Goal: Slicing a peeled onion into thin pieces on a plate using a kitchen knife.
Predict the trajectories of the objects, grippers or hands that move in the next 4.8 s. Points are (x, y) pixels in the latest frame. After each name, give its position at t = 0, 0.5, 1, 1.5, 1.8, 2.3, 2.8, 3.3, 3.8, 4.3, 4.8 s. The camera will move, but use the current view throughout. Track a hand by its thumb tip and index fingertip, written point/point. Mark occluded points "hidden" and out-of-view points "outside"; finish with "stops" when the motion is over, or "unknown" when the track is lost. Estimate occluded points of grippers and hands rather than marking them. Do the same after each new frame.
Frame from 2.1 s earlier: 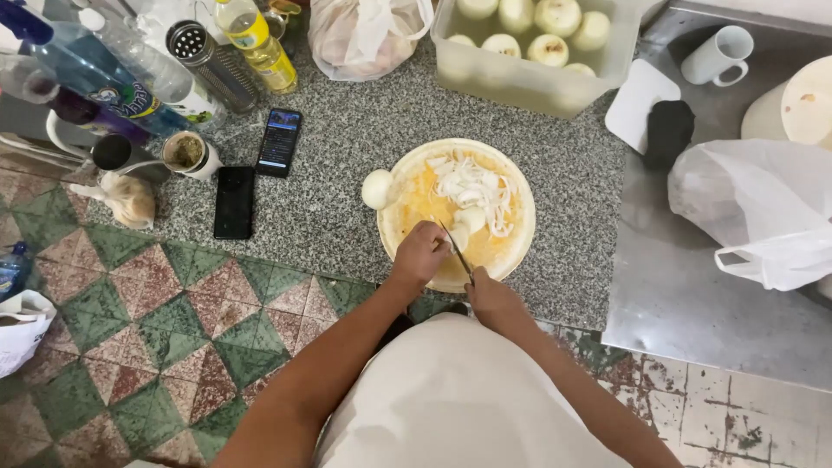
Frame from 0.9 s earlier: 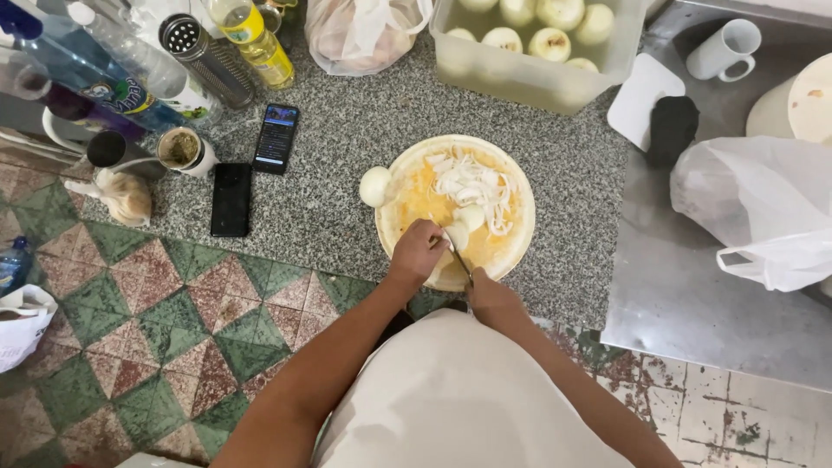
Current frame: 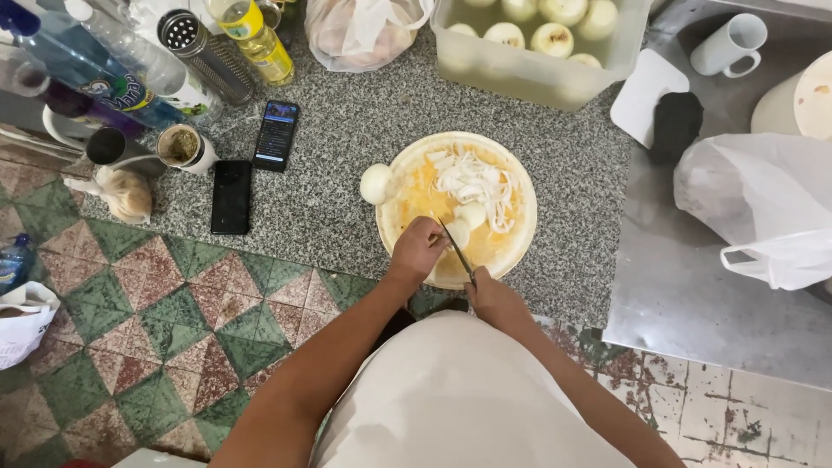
kitchen knife: (463, 259) (466, 269) (472, 270) (467, 265) (466, 266) (470, 268) (464, 263) (464, 267) (479, 273) (492, 275) (488, 282)
left hand: (448, 240)/(440, 233) (451, 240)/(440, 233) (451, 243)/(442, 234) (452, 240)/(444, 234) (452, 241)/(442, 234) (450, 243)/(441, 231) (451, 242)/(441, 232) (450, 243)/(440, 233) (448, 245)/(455, 230) (443, 243)/(445, 242) (447, 252)/(447, 248)
right hand: (465, 287)/(477, 289) (468, 289)/(478, 292) (473, 294)/(487, 298) (469, 290)/(479, 293) (467, 287)/(478, 291) (470, 292)/(484, 295) (465, 288)/(477, 291) (465, 288)/(475, 290) (481, 295)/(494, 297) (491, 297)/(504, 296) (501, 307)/(515, 308)

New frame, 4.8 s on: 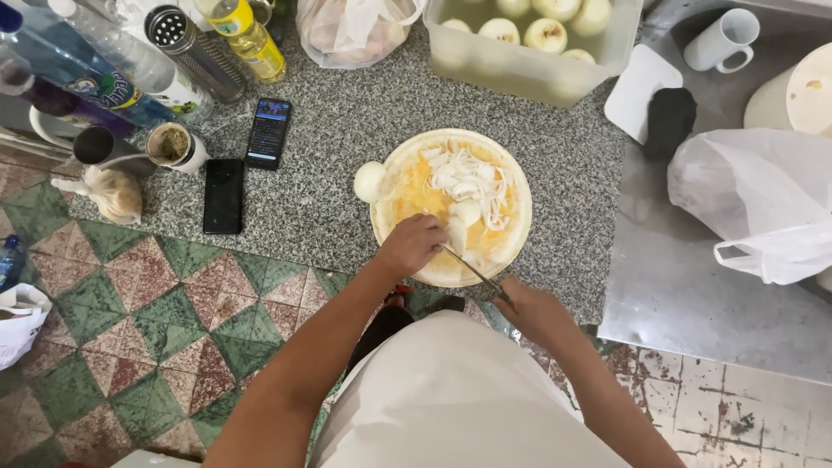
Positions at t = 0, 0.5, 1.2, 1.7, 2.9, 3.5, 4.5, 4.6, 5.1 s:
kitchen knife: (484, 278) (484, 274) (475, 266) (499, 269) (518, 308) (501, 310) (504, 331) (498, 323) (483, 304)
peeled onion piece: (445, 241) (446, 238) (447, 238) (454, 224) hidden hidden hidden hidden hidden
left hand: (442, 249)/(443, 245) (443, 248)/(441, 246) (447, 246)/(441, 247) (430, 217)/(446, 203) (470, 203)/(467, 200) (430, 246)/(441, 221) (450, 202)/(455, 207) (462, 203)/(456, 202) (450, 201)/(448, 195)
right hand: (497, 303)/(510, 305) (489, 295)/(502, 294) (484, 282)/(491, 284) (508, 290)/(518, 293) (517, 336)/(529, 340) (497, 339)/(505, 347) (487, 360)/(489, 363) (478, 342)/(490, 344) (472, 329)/(481, 322)

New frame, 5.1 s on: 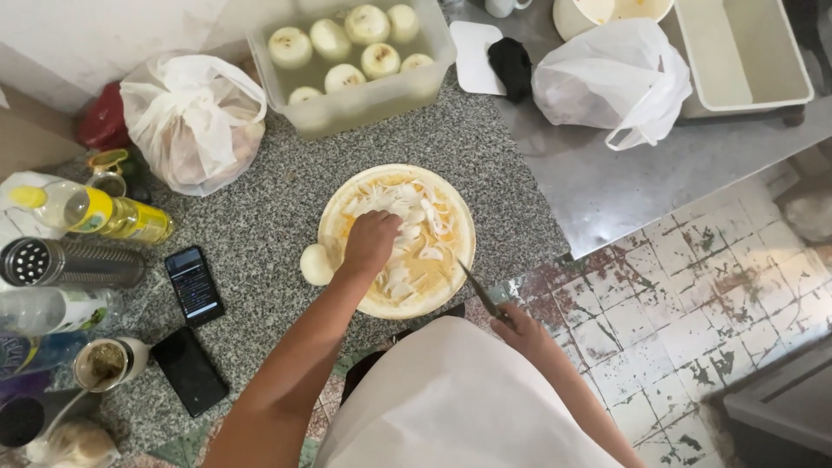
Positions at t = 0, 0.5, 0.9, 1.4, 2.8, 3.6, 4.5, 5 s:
kitchen knife: (485, 298) (447, 299) (459, 296) (456, 275) (430, 292) (418, 266) (443, 286) (429, 280)
left hand: (401, 233)/(396, 230) (407, 299)/(413, 274) (395, 243)/(393, 242) (381, 243)/(375, 245) (378, 226)/(381, 212) (376, 212)/(376, 204) (386, 268)/(388, 265) (389, 271)/(388, 265)
right hand: (492, 324)/(493, 312) (462, 316)/(460, 300) (470, 319)/(472, 300) (464, 296)/(467, 278) (441, 308)/(439, 292) (437, 282)/(438, 272) (455, 302)/(460, 288) (442, 294)/(446, 284)

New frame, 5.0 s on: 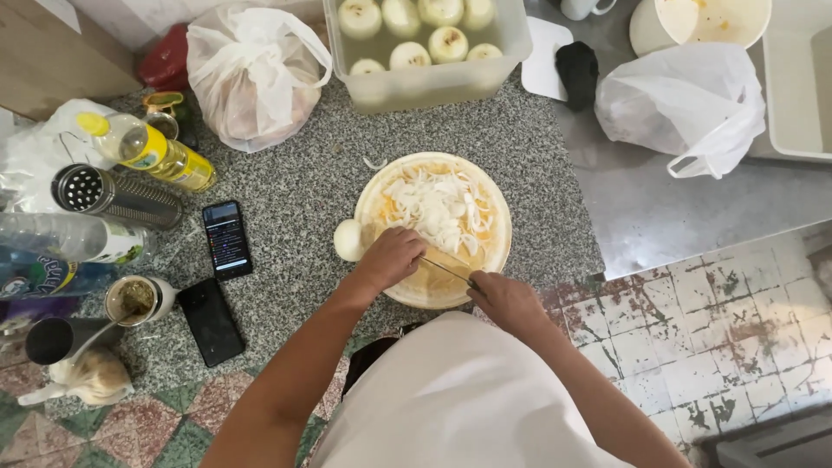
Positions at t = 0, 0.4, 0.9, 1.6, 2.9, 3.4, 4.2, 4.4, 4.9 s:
kitchen knife: (459, 277) (456, 276) (453, 277) (472, 287) (523, 312) (534, 288) (516, 278) (514, 277) (525, 279)
left hand: (419, 261)/(418, 255) (421, 259)/(419, 255) (420, 259)/(415, 257) (420, 252)/(418, 249) (414, 184)/(419, 187) (454, 218)/(459, 217) (433, 264)/(435, 269) (430, 262)/(432, 266) (428, 244)/(419, 244)
right hand: (470, 294)/(475, 284) (468, 294)/(472, 283) (464, 293)/(470, 286) (488, 307)/(492, 300) (531, 345)/(533, 332) (541, 317)/(546, 311) (542, 291)/(538, 275) (536, 293)/(530, 276) (558, 297)/(545, 276)

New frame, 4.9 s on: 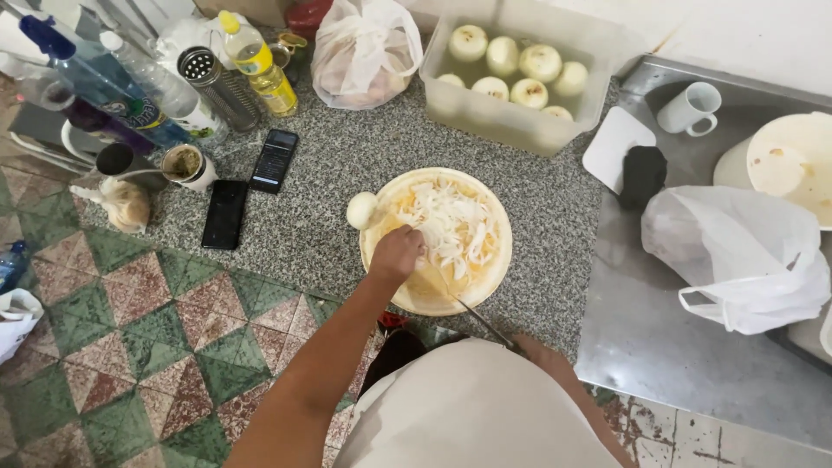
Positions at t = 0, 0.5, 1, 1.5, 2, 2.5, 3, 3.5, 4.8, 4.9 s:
kitchen knife: (490, 328) (452, 284) (468, 230) (487, 271) (454, 275) (436, 255) (466, 267) (465, 266) (444, 270) (447, 273)
peeled onion half: (363, 209) (363, 209) (363, 209) (363, 209) (368, 199) (360, 211) (359, 255) (411, 258) (418, 262) (417, 261)
left hand: (424, 252)/(417, 247) (406, 255)/(405, 249) (420, 206)/(425, 201) (405, 226)/(417, 206) (369, 194)/(368, 175) (356, 215)/(354, 188) (357, 261)/(355, 232) (411, 272)/(419, 238) (415, 277)/(413, 261) (415, 277)/(414, 261)
right hand: (510, 359)/(511, 336) (465, 299)/(472, 295) (474, 242)/(484, 240) (502, 278)/(507, 273) (461, 283)/(468, 285) (441, 267)/(454, 266) (475, 280)/(484, 281) (470, 288)/(477, 286) (447, 283)/(459, 293) (452, 287)/(464, 298)

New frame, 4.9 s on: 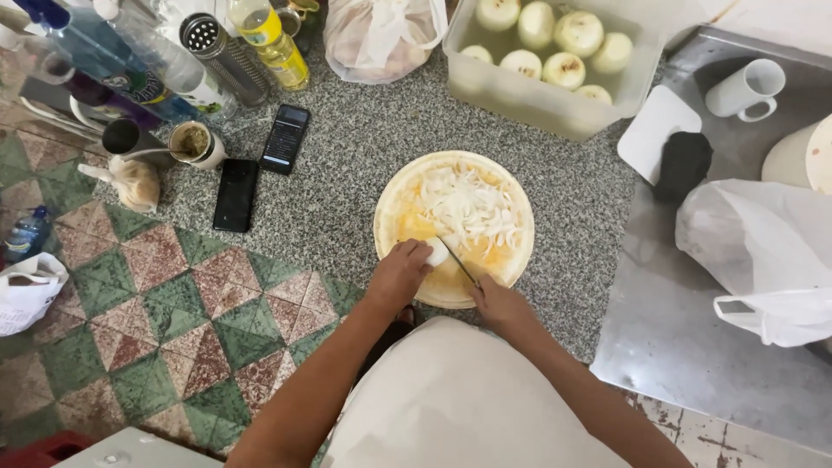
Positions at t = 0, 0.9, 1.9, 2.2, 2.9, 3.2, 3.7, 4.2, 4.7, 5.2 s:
kitchen knife: (464, 270) (457, 265) (455, 270) (456, 266) (455, 274) (453, 269) (453, 274) (453, 277) (451, 278) (447, 273)
right hand: (469, 286)/(481, 296) (459, 283)/(471, 290) (454, 285)/(470, 294) (456, 284)/(469, 293) (455, 288)/(468, 297) (453, 287)/(466, 296) (450, 289)/(465, 297) stops

